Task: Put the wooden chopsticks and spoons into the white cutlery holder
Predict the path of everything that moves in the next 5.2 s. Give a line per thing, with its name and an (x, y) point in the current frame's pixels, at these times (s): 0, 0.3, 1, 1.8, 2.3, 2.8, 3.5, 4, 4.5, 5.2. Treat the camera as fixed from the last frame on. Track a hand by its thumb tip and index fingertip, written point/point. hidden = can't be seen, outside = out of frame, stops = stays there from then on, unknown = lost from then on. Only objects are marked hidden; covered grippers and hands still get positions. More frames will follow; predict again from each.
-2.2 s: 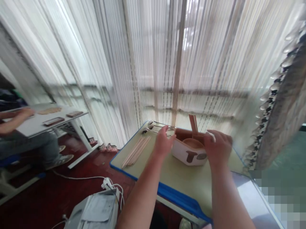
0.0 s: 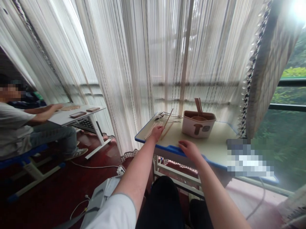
dark wooden chopstick: (168, 120) (168, 121) (172, 120) (212, 97) (214, 90) (209, 97) (204, 107) (207, 105) (205, 106) hidden
left hand: (165, 128)/(165, 129) (165, 127)/(165, 129) (167, 127)/(167, 129) (212, 110)/(212, 111) (207, 103)/(206, 106) (203, 100)/(199, 99) (203, 101)/(201, 100) (207, 101)/(208, 99) (204, 105)/(205, 104) (195, 95)/(191, 94)
right hand: (180, 145)/(179, 143) (180, 145)/(179, 143) (180, 145)/(177, 144) (211, 94)/(208, 95) (213, 92)/(211, 92) (208, 98)/(206, 99) (204, 110)/(203, 111) (204, 110)/(204, 110) (201, 112)/(201, 113) (207, 111)/(207, 107)

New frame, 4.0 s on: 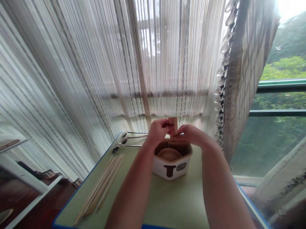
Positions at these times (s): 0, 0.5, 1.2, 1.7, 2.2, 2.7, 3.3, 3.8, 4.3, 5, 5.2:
dark wooden chopstick: (126, 177) (126, 177) (126, 177) (126, 177) (129, 172) (126, 160) (139, 182) (180, 156) (190, 124) (177, 120) (174, 120)
left hand: (175, 126)/(176, 122) (173, 131)/(174, 129) (153, 125)/(148, 121) (103, 192)/(106, 184) (124, 192)/(125, 188) (112, 190)/(116, 184) (127, 190)/(130, 187) (167, 180)/(169, 171) (185, 138)/(185, 135) (177, 141)/(176, 139) (176, 142)/(175, 138)
right hand: (173, 138)/(174, 136) (171, 140)/(171, 139) (177, 138)/(177, 130) (133, 207)/(130, 183) (145, 194)/(142, 183) (146, 191)/(144, 183) (146, 185)/(142, 175) (178, 183)/(171, 166) (198, 122)/(192, 117) (177, 117)/(174, 115) (173, 115)/(171, 114)

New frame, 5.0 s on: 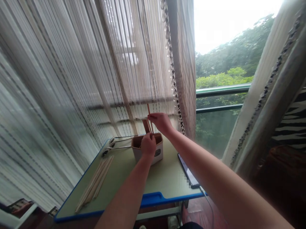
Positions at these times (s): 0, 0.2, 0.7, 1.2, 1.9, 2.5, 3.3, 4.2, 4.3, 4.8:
dark wooden chopstick: (151, 121) (149, 121) (151, 129) (150, 131) (150, 131) hidden hidden hidden hidden hidden
wrapped pair of light chopsticks: hidden hidden hidden hidden hidden hidden (96, 180) (108, 182) (108, 182) (139, 143)
left hand: (153, 136)/(153, 134) (152, 136)/(152, 134) (148, 135)/(145, 131) (148, 136)/(146, 130) (148, 136)/(145, 130) (123, 144)/(122, 139) (82, 184)/(88, 177) (83, 186)/(88, 180) (83, 186)/(88, 180) (117, 162)/(122, 160)
right hand: (148, 118)/(147, 117) (146, 117)/(146, 117) (150, 129)/(150, 129) (150, 130)/(149, 129) (149, 129)/(148, 129) (140, 135)/(141, 128) (102, 191)/(98, 186) (110, 189)/(105, 190) (109, 189)/(104, 191) (135, 157)/(131, 157)

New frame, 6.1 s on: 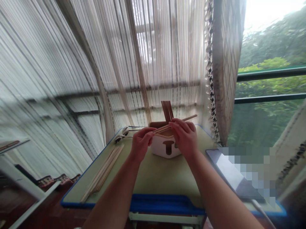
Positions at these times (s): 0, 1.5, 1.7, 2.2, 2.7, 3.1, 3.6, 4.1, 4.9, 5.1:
wrapped pair of light chopsticks: (174, 125) (197, 119) (181, 119) (166, 131) (159, 132) (159, 129) (157, 128) (157, 125) stops
left hand: (153, 132)/(155, 130) (158, 137)/(159, 130) (161, 139)/(164, 133) (155, 136)/(156, 130) (156, 134)/(157, 128) (154, 134)/(156, 128) (154, 134)/(156, 127) (149, 135)/(149, 127) (118, 162)/(121, 159) (119, 163)/(122, 160)
right hand: (174, 129)/(169, 123) (189, 121)/(187, 122) (175, 126)/(174, 127) (164, 133)/(163, 133) (162, 136)/(161, 136) (161, 137)/(160, 134) (160, 138)/(158, 132) (160, 140)/(158, 132) (142, 170)/(140, 167) (143, 171)/(140, 168)

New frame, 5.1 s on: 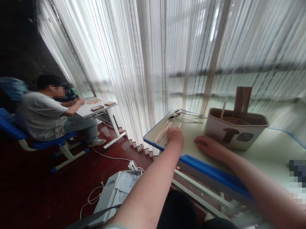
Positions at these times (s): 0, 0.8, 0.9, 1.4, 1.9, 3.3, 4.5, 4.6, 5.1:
wrapped pair of light chopsticks: hidden (180, 129) (183, 125) (191, 122) (209, 128) (259, 115) (244, 122) (244, 122) (245, 118)
left hand: (176, 131)/(177, 131) (176, 128)/(177, 128) (180, 127)/(180, 127) (187, 126)/(188, 124) (197, 133)/(198, 130) (230, 125)/(233, 117) (213, 119)/(219, 113) (213, 119)/(218, 114) (215, 121)/(219, 113)
right hand: (197, 144)/(193, 141) (199, 144)/(195, 142) (200, 142)/(196, 140) (200, 136)/(198, 134) (218, 123)/(211, 124) (262, 113)/(254, 117) (257, 117)/(254, 113) (257, 118)/(251, 113) (252, 117)/(250, 114)

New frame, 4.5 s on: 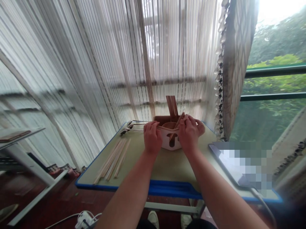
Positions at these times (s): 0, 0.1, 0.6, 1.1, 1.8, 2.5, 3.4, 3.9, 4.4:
wrapped pair of light chopsticks: (177, 126) (177, 126) (178, 122) (178, 120) (160, 121) (160, 121) (157, 122) stops
wrapped pair of light chopsticks: (122, 158) (122, 158) (122, 158) (122, 158) (122, 158) (122, 158) (122, 158) (126, 158) (146, 148)
left hand: (156, 129)/(160, 123) (156, 130)/(159, 123) (158, 131)/(159, 123) (161, 132)/(162, 123) (157, 130)/(158, 119) (157, 130)/(159, 119) (124, 162)/(127, 159) (127, 161)/(131, 155) (137, 160)/(143, 152)
right hand: (183, 121)/(181, 117) (183, 122)/(180, 118) (181, 122)/(180, 119) (179, 121)/(178, 118) (166, 130)/(163, 126) (165, 132)/(161, 125) (147, 160)/(144, 156) (148, 153)/(146, 152) (145, 151)/(143, 147)

